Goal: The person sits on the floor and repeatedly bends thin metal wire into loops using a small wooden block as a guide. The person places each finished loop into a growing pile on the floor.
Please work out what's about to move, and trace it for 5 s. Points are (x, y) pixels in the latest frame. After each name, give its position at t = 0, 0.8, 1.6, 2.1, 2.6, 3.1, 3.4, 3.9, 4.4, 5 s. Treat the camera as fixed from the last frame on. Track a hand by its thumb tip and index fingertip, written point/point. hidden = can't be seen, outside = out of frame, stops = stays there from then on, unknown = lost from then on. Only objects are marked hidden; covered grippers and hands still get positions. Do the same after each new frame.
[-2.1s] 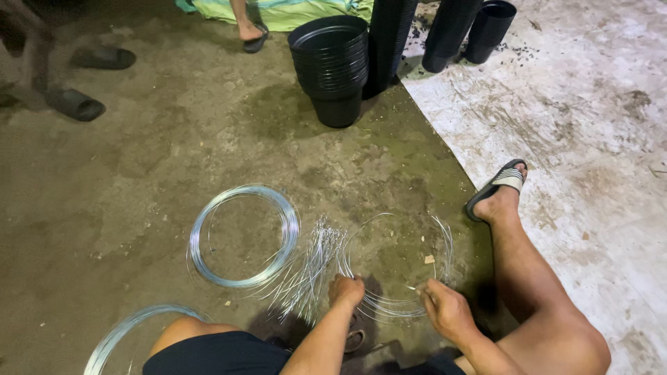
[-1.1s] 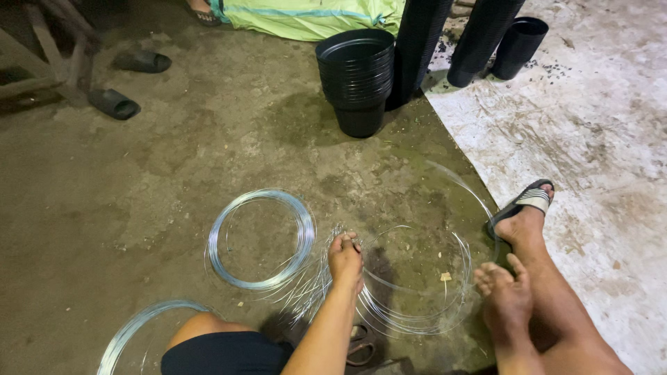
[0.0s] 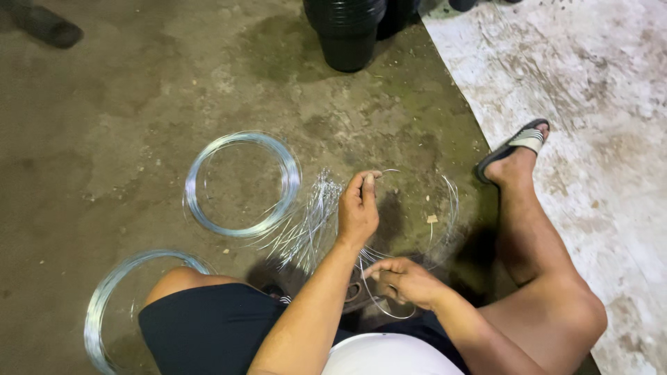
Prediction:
thin metal wire strand: (369, 292) (394, 196) (369, 220) (385, 204) (399, 209) (394, 203) (402, 199) (391, 205) (390, 208) (395, 194)
left hand: (372, 178)/(380, 176) (392, 196)/(396, 198) (345, 171)/(352, 172) (298, 153)/(306, 160) (295, 152)/(303, 165) (319, 157)/(323, 154) (395, 198)/(390, 191) (414, 229)/(413, 227) (406, 227)/(408, 225) (406, 232)/(402, 236)
right hand: (378, 276)/(367, 278) (401, 197)/(401, 185) (381, 233)/(380, 229) (445, 229)/(457, 228) (453, 233)/(461, 230) (440, 230)/(440, 232) (428, 228)/(427, 229) (417, 237)/(416, 239) stops

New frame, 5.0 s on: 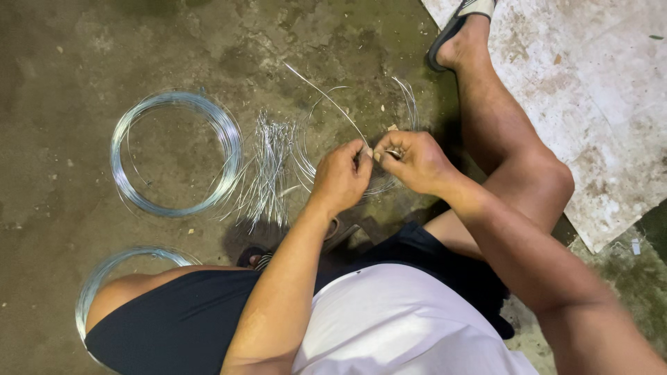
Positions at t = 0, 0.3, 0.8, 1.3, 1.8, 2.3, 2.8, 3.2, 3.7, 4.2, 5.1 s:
thin metal wire strand: (344, 114) (367, 131) (362, 94) (367, 123) (377, 127) (375, 131) (381, 142) (419, 123) (289, 136) (282, 141) hidden
left hand: (367, 155)/(364, 160) (374, 152)/(373, 164) (379, 158)/(376, 157) (380, 156)/(380, 161) (381, 159)/(381, 154) (383, 157)/(383, 169) (367, 153)/(372, 141) (370, 162)/(376, 149) (285, 159)/(284, 149) (267, 193)/(263, 188) (367, 179)/(369, 170)
right hand: (382, 159)/(381, 155) (389, 163)/(392, 156) (392, 155)/(388, 160) (396, 162)/(401, 150) (397, 153)/(394, 160) (388, 168)/(391, 163) (404, 140)/(403, 140) (461, 79)/(455, 89) (429, 44)/(420, 55) (364, 193)/(365, 183) (394, 163)/(384, 151)

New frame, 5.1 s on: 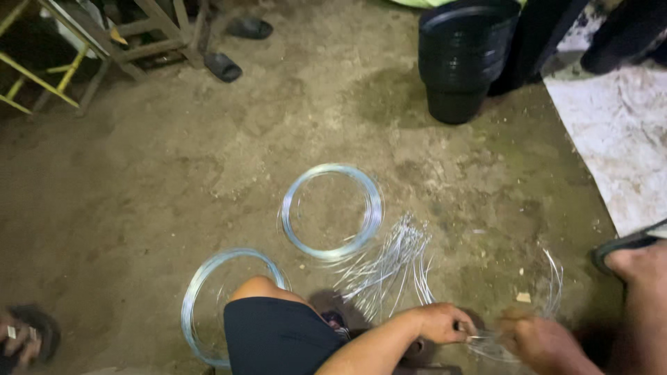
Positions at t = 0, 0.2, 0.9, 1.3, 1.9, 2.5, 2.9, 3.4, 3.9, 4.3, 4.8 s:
thin metal wire strand: (486, 337) (511, 322) (491, 366) outside outside (470, 301) (467, 304) (425, 325) (437, 314) (460, 327) (458, 304)
left hand: (468, 340)/(472, 333) (479, 330)/(482, 330) (411, 281)/(393, 256) (419, 278)/(426, 271) (453, 300)/(460, 295) (462, 308)/(466, 301) (462, 309)/(467, 304) (426, 274)/(435, 271) (381, 251)/(390, 249) (372, 251)/(382, 250) (397, 253)/(400, 244)

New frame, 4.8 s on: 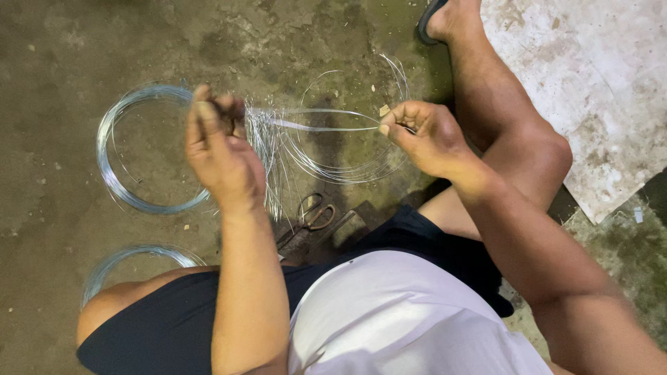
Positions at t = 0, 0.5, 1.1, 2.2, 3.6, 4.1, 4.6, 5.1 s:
thin metal wire strand: (316, 121) (323, 121) (353, 139) (342, 111) (362, 129) (366, 139) (427, 99) (272, 108)
left hand: (209, 108)/(205, 94) (351, 141)/(347, 128) (348, 137)/(351, 133) (354, 147)/(351, 147) (367, 149)/(367, 161) (360, 145)/(357, 134) (362, 161)/(368, 148) (261, 162)/(260, 152)
right hand: (384, 130)/(385, 132) (365, 141)/(364, 140) (365, 140)/(359, 141) (369, 145)/(364, 147) (374, 158)/(383, 152) (380, 136)/(385, 136) (486, 16)/(487, 28) (368, 112)/(364, 119)

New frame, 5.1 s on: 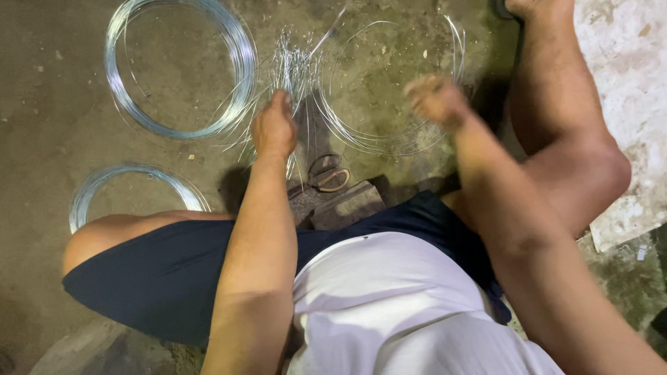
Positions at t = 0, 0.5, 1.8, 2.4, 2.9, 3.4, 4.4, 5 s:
thin metal wire strand: hidden hidden (425, 174) (381, 215) (353, 168) (400, 75) (358, 116) (349, 118)
left hand: (287, 110)/(288, 99) (266, 139)/(254, 122) (331, 79)/(334, 70) (371, 75)/(381, 67) (361, 64)/(365, 58) (397, 87)/(399, 74) (347, 47)/(356, 46) (276, 10)/(285, 10)
right hand: (414, 84)/(408, 91) (387, 151)/(388, 153) (507, 114)/(516, 96) (391, 125)/(382, 113) (370, 187)/(360, 181) (420, 65)/(416, 57) (364, 133)/(362, 123) (388, 139)/(390, 129)

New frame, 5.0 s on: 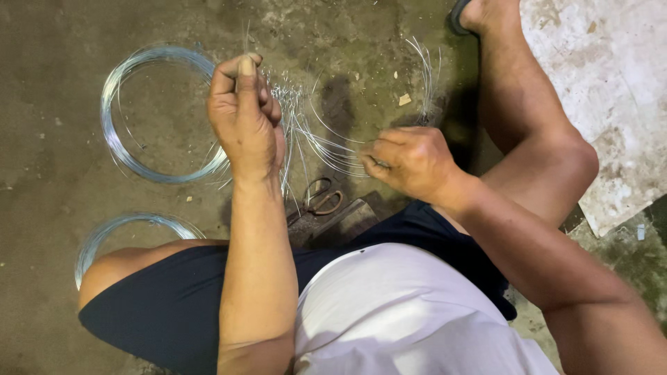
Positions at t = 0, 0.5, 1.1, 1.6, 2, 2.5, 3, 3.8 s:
thin metal wire strand: (325, 146) (333, 143) (333, 137) (336, 143) (342, 153) (362, 92) (363, 107) (381, 130)
left hand: (246, 65)/(255, 64) (253, 64)/(260, 63) (169, 79)/(186, 88) (219, 86)/(231, 91) (251, 74)/(260, 76) (345, 110)/(343, 103) (368, 120)/(366, 110) (380, 131)/(380, 133)
right hand: (366, 159)/(366, 150) (374, 158)/(372, 150) (404, 157)/(408, 150) (399, 155)/(396, 156) (393, 157)/(387, 159) (404, 118)/(399, 119) (395, 126)/(389, 128) (389, 134)/(385, 134)

